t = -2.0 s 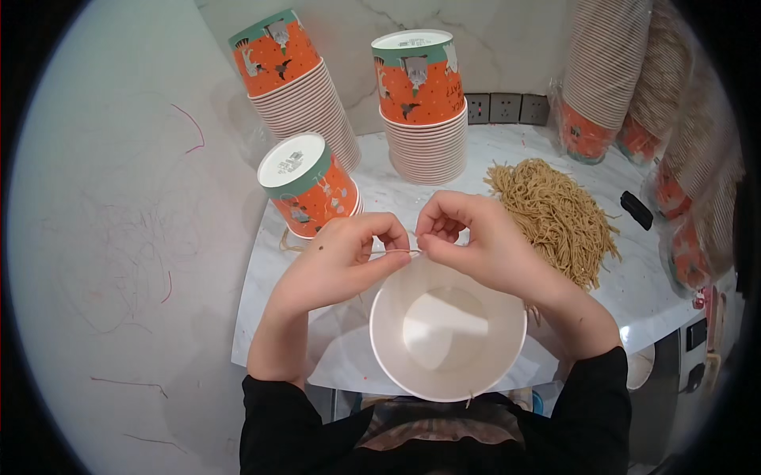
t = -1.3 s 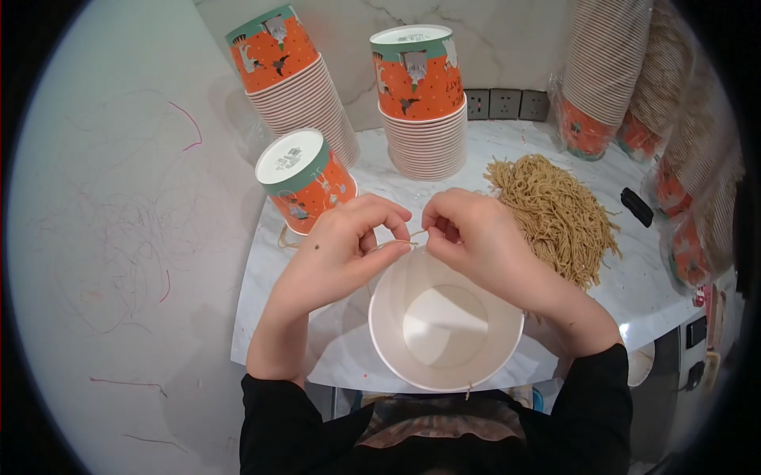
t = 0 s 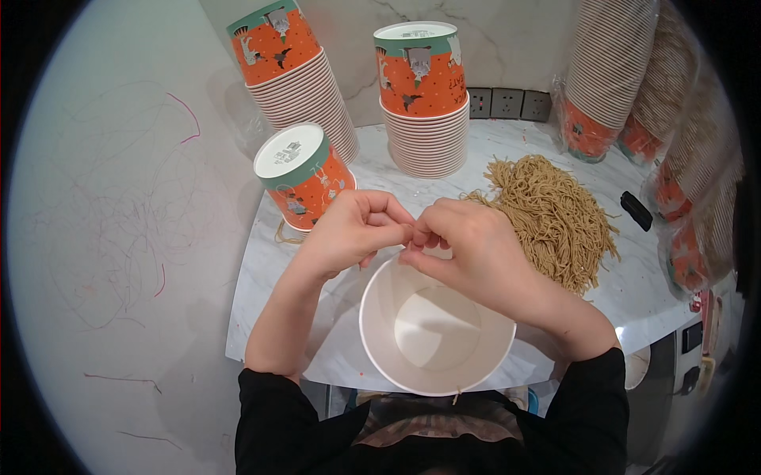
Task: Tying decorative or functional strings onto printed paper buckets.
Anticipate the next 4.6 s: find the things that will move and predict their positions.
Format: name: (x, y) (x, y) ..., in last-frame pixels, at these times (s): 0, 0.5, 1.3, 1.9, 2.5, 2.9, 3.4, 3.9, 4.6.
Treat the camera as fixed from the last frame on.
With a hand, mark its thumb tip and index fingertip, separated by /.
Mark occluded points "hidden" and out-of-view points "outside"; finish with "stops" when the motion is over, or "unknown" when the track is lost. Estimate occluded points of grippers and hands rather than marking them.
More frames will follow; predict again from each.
orange printed paper bucket: (436, 321) (435, 319) (434, 316) (438, 304) (448, 297) (447, 299) (445, 301) (444, 299) (439, 302)
tan twine string: (409, 241) (408, 239) (406, 241) (424, 219) (433, 215) (432, 213) (431, 215) (430, 220) (427, 221)
left hand: (407, 231)/(408, 233) (404, 233)/(403, 228) (401, 237)/(406, 232) (413, 219)/(415, 215) (424, 210)/(423, 201) (422, 211)/(420, 206) (422, 210)/(418, 204) (420, 212)/(412, 206) (417, 218)/(417, 218)
right hand: (413, 259)/(429, 244) (420, 249)/(429, 239) (416, 257)/(423, 238) (435, 226)/(437, 214) (442, 205)/(442, 200) (436, 208)/(439, 209) (437, 208)/(440, 204) (441, 214)/(440, 208) (431, 217)/(430, 215)

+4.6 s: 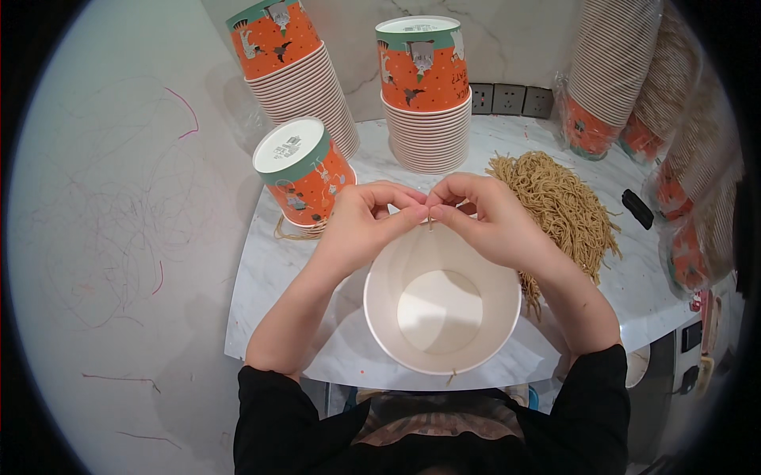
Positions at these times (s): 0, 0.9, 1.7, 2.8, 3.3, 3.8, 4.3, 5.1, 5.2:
tan twine string: (429, 217) (429, 222) (425, 218) (414, 221) (417, 226) (413, 228) stops
left hand: (420, 214)/(419, 214) (416, 215)/(416, 218) (415, 208)/(416, 212) (406, 206)/(405, 208) (410, 227)/(409, 214) (395, 226)/(395, 218) (395, 217)/(401, 211) (390, 206)/(398, 202) (388, 211)/(392, 212)
right hand: (434, 213)/(432, 211) (430, 221)/(433, 212) (434, 212)/(433, 207) (426, 235)/(431, 222) (428, 233)/(431, 222) (432, 234)/(438, 224) (424, 236)/(430, 228) (429, 237)/(433, 232) (434, 238)/(431, 230)

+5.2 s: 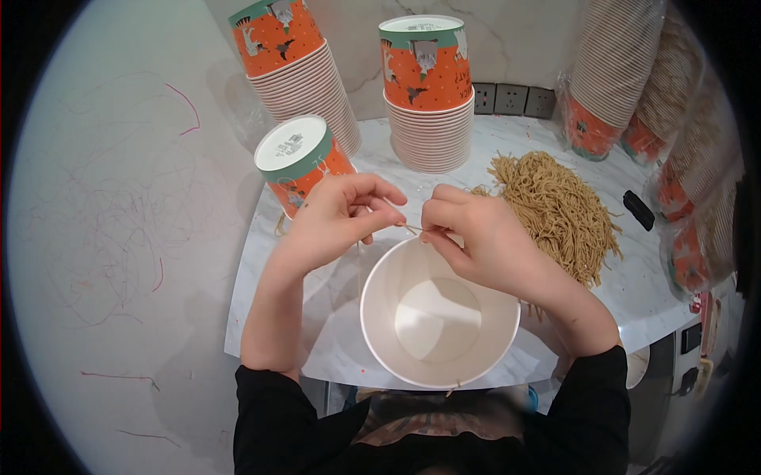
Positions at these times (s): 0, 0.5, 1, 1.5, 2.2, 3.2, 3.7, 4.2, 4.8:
orange printed paper bucket: (440, 312) (443, 328) (442, 328) (438, 321) (411, 333) (406, 327) (392, 333) (393, 332) (385, 336)
tan twine string: (410, 228) (421, 225) (423, 225) (402, 217) (404, 221) (395, 224) (394, 226) (397, 230) (400, 242)
left hand: (391, 209)/(395, 210) (411, 214)/(407, 216) (409, 219)/(404, 218) (370, 202)/(364, 202) (379, 210)/(373, 210) (363, 201)/(356, 201) (376, 204)/(370, 202) (380, 211)/(374, 209) (387, 224)/(382, 225)
right hand: (437, 237)/(434, 229) (427, 228)/(432, 227) (429, 227)/(432, 229) (431, 233)/(434, 233) (420, 241)/(416, 248) (424, 244)/(420, 250) (411, 244)/(403, 253) (423, 257)/(411, 249) (426, 269)/(415, 265)

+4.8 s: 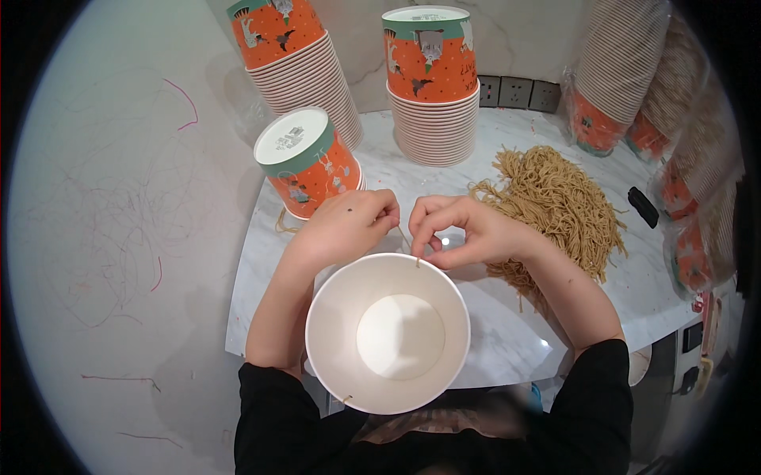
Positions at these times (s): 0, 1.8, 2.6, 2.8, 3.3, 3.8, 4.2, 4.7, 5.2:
orange printed paper bucket: (389, 334) (408, 213) (347, 35) (258, 28) (202, 56) (257, 73) (252, 119) (284, 140) (304, 157)
tan twine string: (404, 237) hidden (346, 181) (261, 183) (206, 232) (152, 130) (217, 171) (262, 184) (283, 209)
left hand: (390, 219)/(386, 220) (295, 200)/(310, 169) (255, 129)/(272, 97) (220, 143)/(228, 105) (194, 124)/(235, 99) (163, 136)/(171, 131) (217, 130)/(206, 126) (256, 147)/(247, 134) (266, 181)/(262, 161)
right hand: (432, 266)/(420, 262) (442, 216)/(423, 174) (415, 163)/(475, 44) (284, 103)/outside outside/(253, 1) (278, 76)/(339, 32) (241, 138)/(308, 58) (273, 160)/(331, 87) (294, 181)/(350, 111)

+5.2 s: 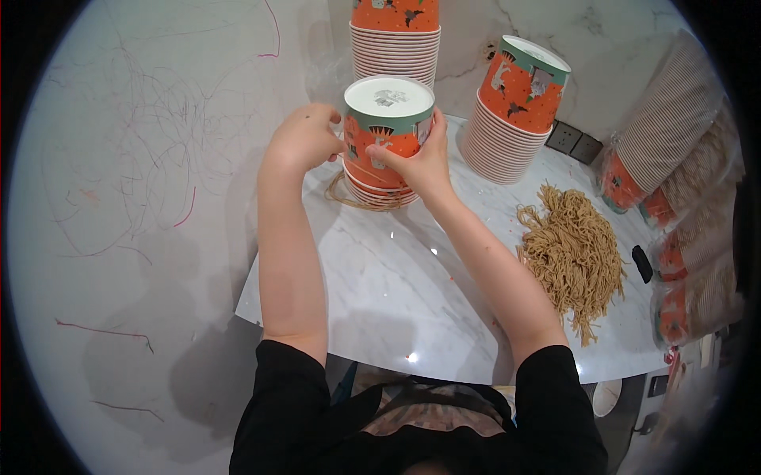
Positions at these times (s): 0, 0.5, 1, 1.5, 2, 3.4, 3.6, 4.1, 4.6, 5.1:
orange printed paper bucket: (388, 133) (390, 136) (392, 139) (439, 135) stops
tan twine string: (357, 177) (363, 203) (363, 203) (363, 203) (363, 203) hidden hidden hidden hidden hidden
orange printed paper bucket: (524, 84) (524, 84) (524, 84) (520, 84) (525, 86) (501, 198) (496, 217) (498, 232) (498, 242) (472, 259)
left hand: (338, 143)/(334, 122) (391, 129)/(349, 87) (396, 131)/(365, 96) (370, 108)/(332, 93) (364, 94)/(324, 83) (486, 180)/(499, 140) (485, 207)/(500, 178) (493, 212)/(502, 181) (506, 209)/(509, 181) (482, 214)/(485, 193)
right hand: (368, 153)/(435, 106) (397, 160)/(451, 134) (443, 167)/(463, 148) (525, 61)/(535, 52) (532, 42)/(539, 35) (593, 168)/(590, 173) (589, 213)/(588, 206) (577, 228)/(575, 222) (596, 180)/(594, 178) (545, 234)/(538, 227)

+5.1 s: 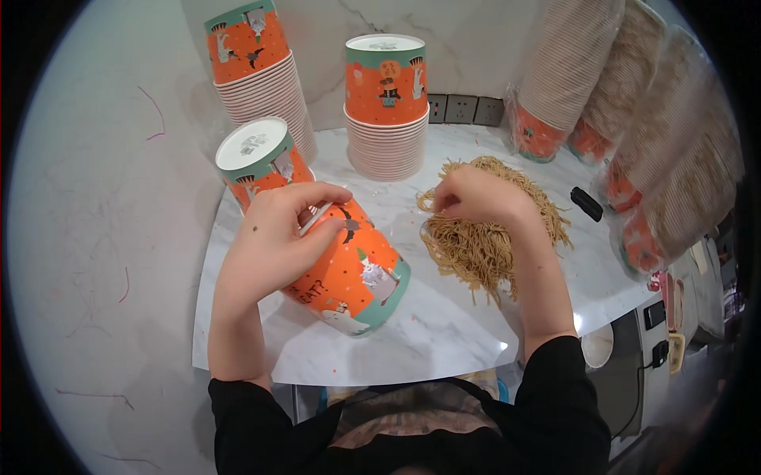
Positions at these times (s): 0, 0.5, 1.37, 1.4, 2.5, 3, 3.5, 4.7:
orange printed paper bucket: (347, 266) (347, 266) (380, 265) (382, 266) (405, 233) (392, 227) (374, 234) (424, 329)
tan twine string: hidden (416, 219) (390, 220) (389, 217) (417, 199) (407, 194) (400, 199) (378, 231)
left hand: (334, 222)/(340, 200) (339, 220)/(348, 195) (364, 226)/(375, 222) (367, 226)/(377, 223) (391, 227)/(399, 179) (392, 230)/(402, 180) (378, 208)/(398, 189) (367, 216)/(365, 216)
right hand: (450, 213)/(442, 208) (428, 221)/(426, 218) (409, 227)/(409, 219) (410, 227)/(411, 218) (430, 205)/(433, 193) (423, 201)/(427, 188) (411, 208)/(412, 195) (390, 241)/(385, 241)

